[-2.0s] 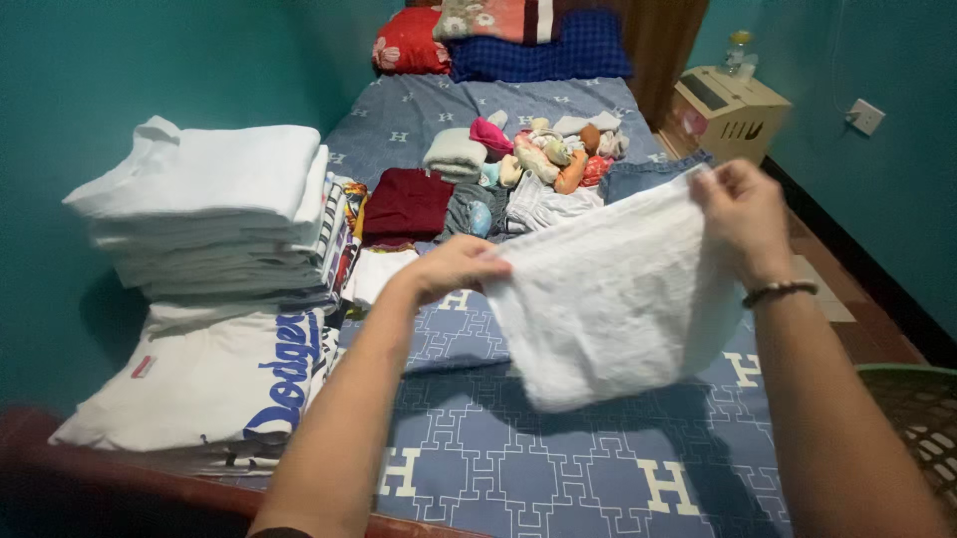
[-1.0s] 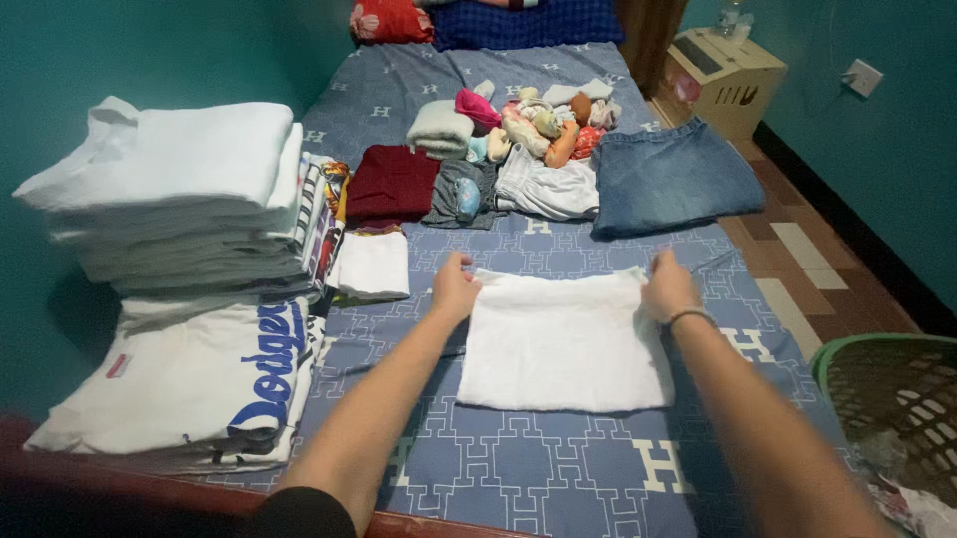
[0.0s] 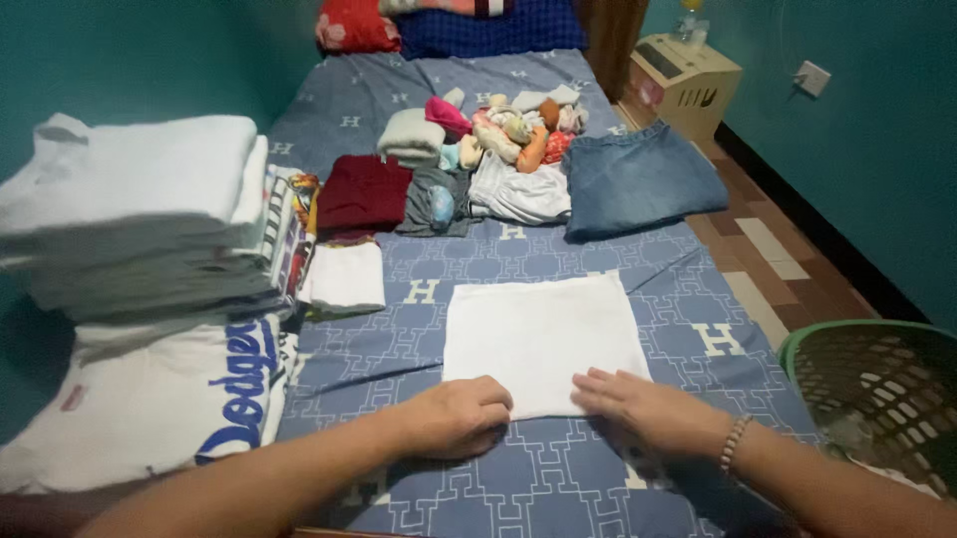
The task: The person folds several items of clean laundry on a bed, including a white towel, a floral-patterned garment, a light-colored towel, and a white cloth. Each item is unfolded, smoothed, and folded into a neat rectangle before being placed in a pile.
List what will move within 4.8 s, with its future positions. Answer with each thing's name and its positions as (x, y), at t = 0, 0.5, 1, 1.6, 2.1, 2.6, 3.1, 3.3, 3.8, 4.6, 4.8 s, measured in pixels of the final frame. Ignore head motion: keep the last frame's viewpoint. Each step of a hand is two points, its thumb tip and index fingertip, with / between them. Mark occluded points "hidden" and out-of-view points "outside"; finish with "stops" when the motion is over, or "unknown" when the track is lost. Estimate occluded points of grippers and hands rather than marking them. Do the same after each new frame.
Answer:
small white towel: (543, 347) (551, 305) (550, 307) (559, 298) (549, 307) (548, 303) (552, 302) (558, 297) (560, 311) (568, 242) (575, 229)
left hand: (494, 437)/(497, 424) (478, 304)/(487, 300) (475, 301)/(462, 265) (474, 292)/(480, 288) (473, 266)/(487, 279) (482, 317)/(475, 278) (484, 307)/(475, 267) (556, 325)/(556, 280) (510, 321)/(489, 290) (566, 212)/(558, 198) (553, 234)/(547, 210)
right hand: (616, 424)/(565, 392) (635, 299)/(626, 300) (620, 312)/(629, 273) (655, 278)/(652, 276) (624, 284)/(631, 259) (625, 303)/(608, 277) (619, 285)/(622, 272) (562, 309)/(566, 277) (608, 316)/(633, 303) (624, 177)/(619, 162) (631, 218)/(622, 210)

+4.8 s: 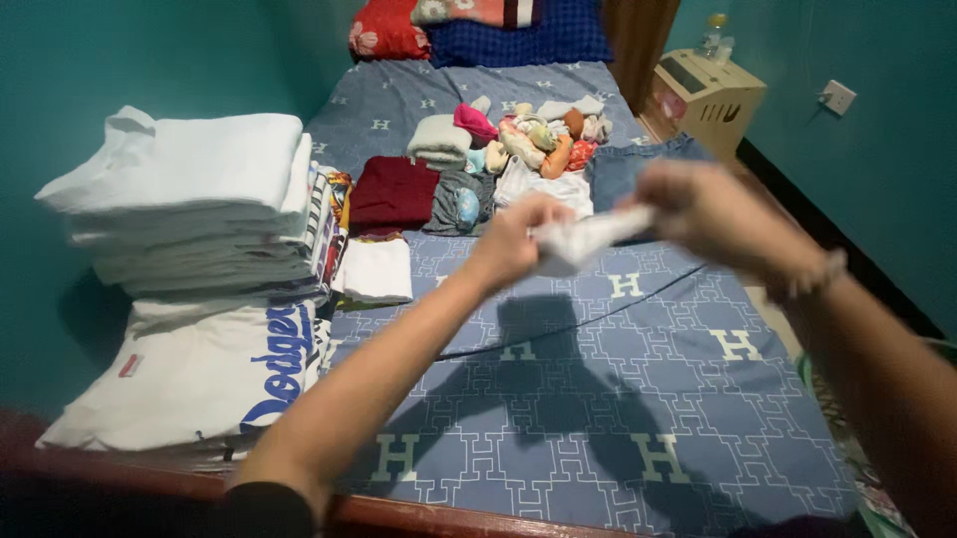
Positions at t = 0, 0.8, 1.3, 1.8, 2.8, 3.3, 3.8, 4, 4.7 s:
small white towel: (586, 238) (548, 335) (545, 325) (546, 330) (393, 267) (378, 289) stops
floral underwear with teal waistband: hidden hidden hidden hidden hidden hidden (891, 496) (891, 496) (851, 494)
left hand: (564, 242)/(559, 219) (527, 321)/(523, 310) (530, 336)/(525, 314) (539, 344)/(503, 306) (369, 250)/(365, 218) (456, 288)/(443, 252) (566, 371)/(564, 330) (616, 346)/(607, 308) (638, 339)/(627, 304)
right hand: (641, 228)/(632, 221) (560, 344)/(558, 299) (565, 340)/(556, 321) (559, 337)/(543, 316) (546, 349)/(536, 323) (622, 319)/(628, 287) (666, 322)/(676, 297) (666, 331)/(676, 307) (840, 447)/(857, 455)

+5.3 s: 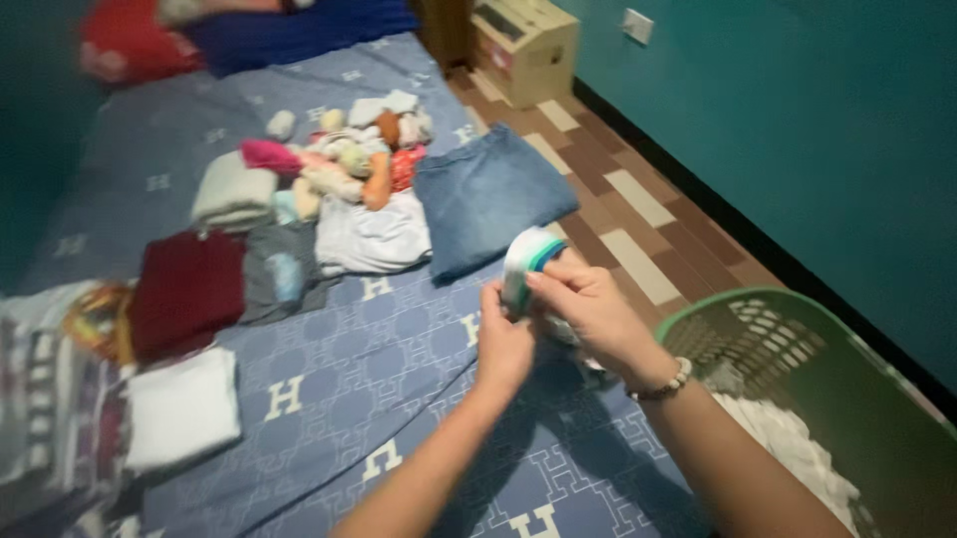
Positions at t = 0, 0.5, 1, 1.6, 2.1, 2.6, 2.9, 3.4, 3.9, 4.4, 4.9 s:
floral underwear with teal waistband: (547, 299) (411, 384) (430, 367) (423, 396) (418, 369) (425, 381) (425, 392) (418, 319) (479, 466) (423, 342) (441, 367)
left hand: (537, 310)/(518, 284) (368, 292)/(380, 297) (406, 331)/(400, 318) (438, 325)/(455, 325) (366, 315)/(396, 316) (395, 338)/(396, 348) (422, 346)/(427, 342) (324, 326)/(319, 310) (319, 467)/(316, 486) (332, 395)/(340, 370) (382, 410)/(376, 396)
right hand: (540, 283)/(531, 288) (434, 388)/(444, 303) (504, 288)/(504, 297) (447, 330)/(420, 296) (479, 282)/(484, 288) (492, 294)/(480, 284) (462, 337)/(464, 336) (533, 275)/(531, 270) (591, 387)/(593, 385) (538, 348)/(539, 341) (521, 378)/(510, 356)

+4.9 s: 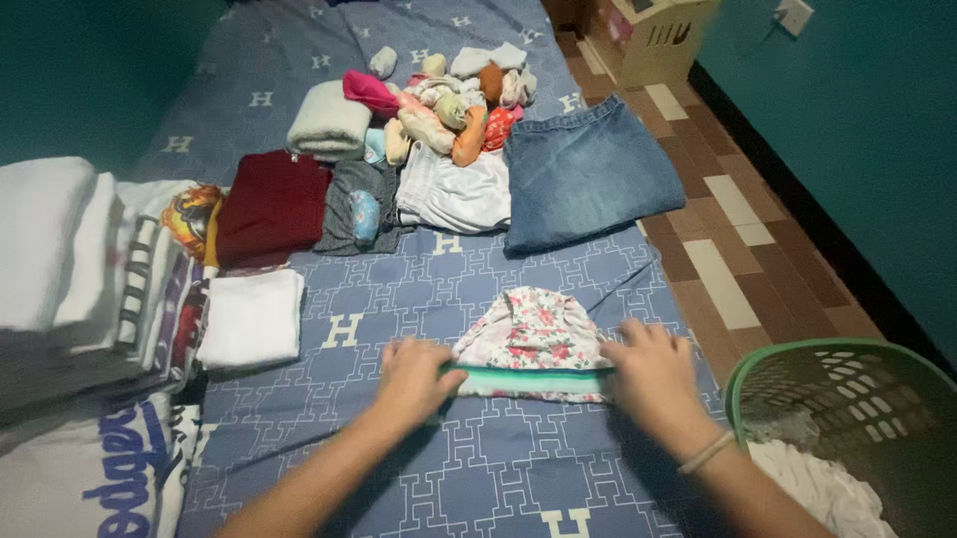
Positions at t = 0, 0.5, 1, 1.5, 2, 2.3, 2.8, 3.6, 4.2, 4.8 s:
floral underwear with teal waistband: (534, 350) (533, 340) (535, 328) (535, 318) (534, 326) (531, 328) (533, 318) (533, 313) (529, 313) (540, 305)
left hand: (460, 377)/(455, 361) (527, 371)/(526, 355) (525, 358)/(525, 347) (527, 336)/(519, 322) (509, 377)/(509, 354) (507, 378)/(509, 358) (523, 318)/(525, 287) (521, 332)/(520, 270) (522, 348)/(510, 266) (530, 330)/(521, 260)
right hand: (609, 380)/(602, 354) (537, 376)/(539, 366) (541, 357)/(543, 344) (537, 346)/(538, 331) (533, 377)/(546, 356) (547, 331)/(558, 305) (565, 292)/(563, 280) (551, 320)/(544, 271) (545, 322)/(547, 262) (544, 302)/(560, 279)

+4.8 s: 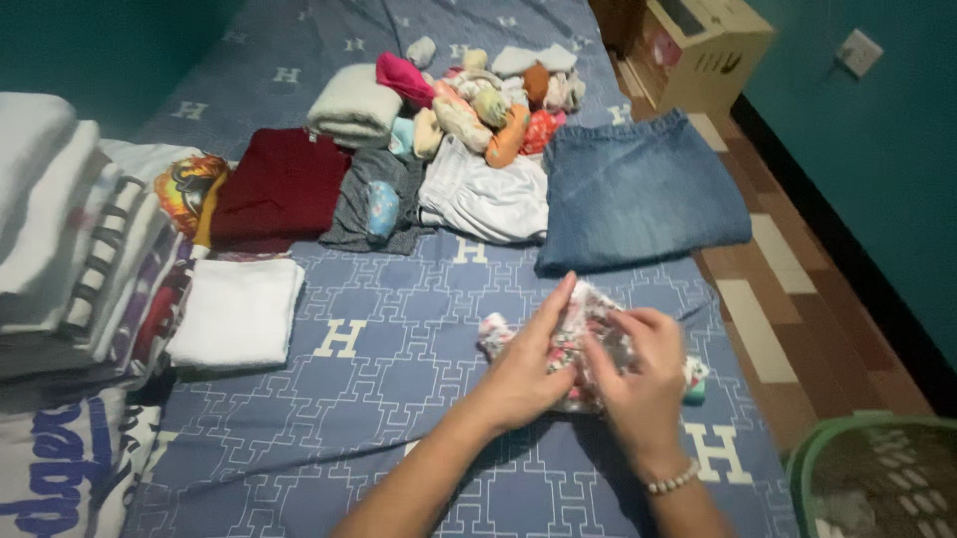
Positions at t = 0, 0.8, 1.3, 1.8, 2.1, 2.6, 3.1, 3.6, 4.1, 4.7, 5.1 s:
floral underwear with teal waistband: (583, 347) (580, 361) (602, 360) (620, 356) (619, 351) (579, 337) (550, 369) (492, 392) (496, 428) (516, 401) (523, 367)
left hand: (566, 377)/(566, 288) (558, 375)/(535, 274) (576, 406)/(574, 387) (574, 462)/(577, 460) (572, 449)/(583, 444) (508, 369)/(520, 338) (538, 355)/(547, 337) (404, 323)/(403, 296) (375, 487)/(385, 484) (502, 456)/(500, 454) (520, 398)/(516, 385)
right hand: (589, 344)/(613, 319) (623, 339)/(601, 329) (646, 332)/(619, 313) (683, 333)/(648, 299) (683, 331)/(653, 299) (568, 395)/(578, 341) (550, 396)/(560, 359) (611, 320)/(603, 303) (620, 497)/(616, 480) (531, 464)/(528, 456) (542, 425)/(531, 399)

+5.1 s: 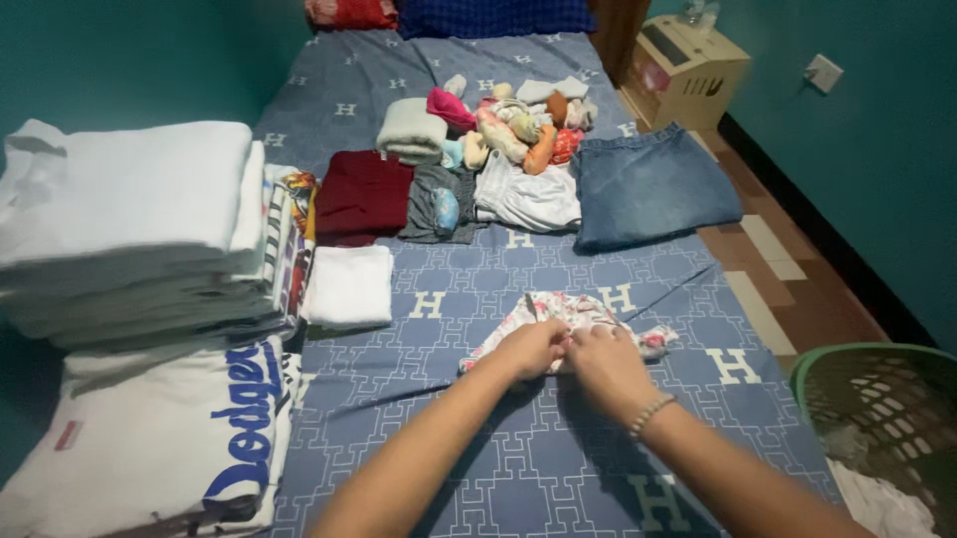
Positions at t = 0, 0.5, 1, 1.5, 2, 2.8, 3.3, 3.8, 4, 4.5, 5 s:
floral underwear with teal waistband: (565, 327) (570, 323) (566, 311) (561, 310) (548, 313) (585, 298) (597, 281) (628, 255) (625, 250) (597, 237) (574, 218)
left hand: (565, 352)/(560, 344) (561, 346)/(557, 340) (554, 318)/(549, 317) (545, 328)/(541, 319) (530, 305)/(523, 306) (583, 260)/(574, 239) (598, 253)/(587, 234) (618, 321)/(640, 297) (625, 323)/(645, 318) (583, 240)/(588, 230) (568, 229)/(571, 220)
right hand: (586, 365)/(575, 348) (574, 352)/(576, 339) (568, 332)/(565, 323) (572, 327)/(577, 326) (574, 319)/(567, 315) (572, 273)/(569, 281) (605, 237)/(582, 246) (634, 223)/(610, 246) (637, 224)/(617, 247) (593, 229)/(586, 227) (578, 227)/(566, 210)

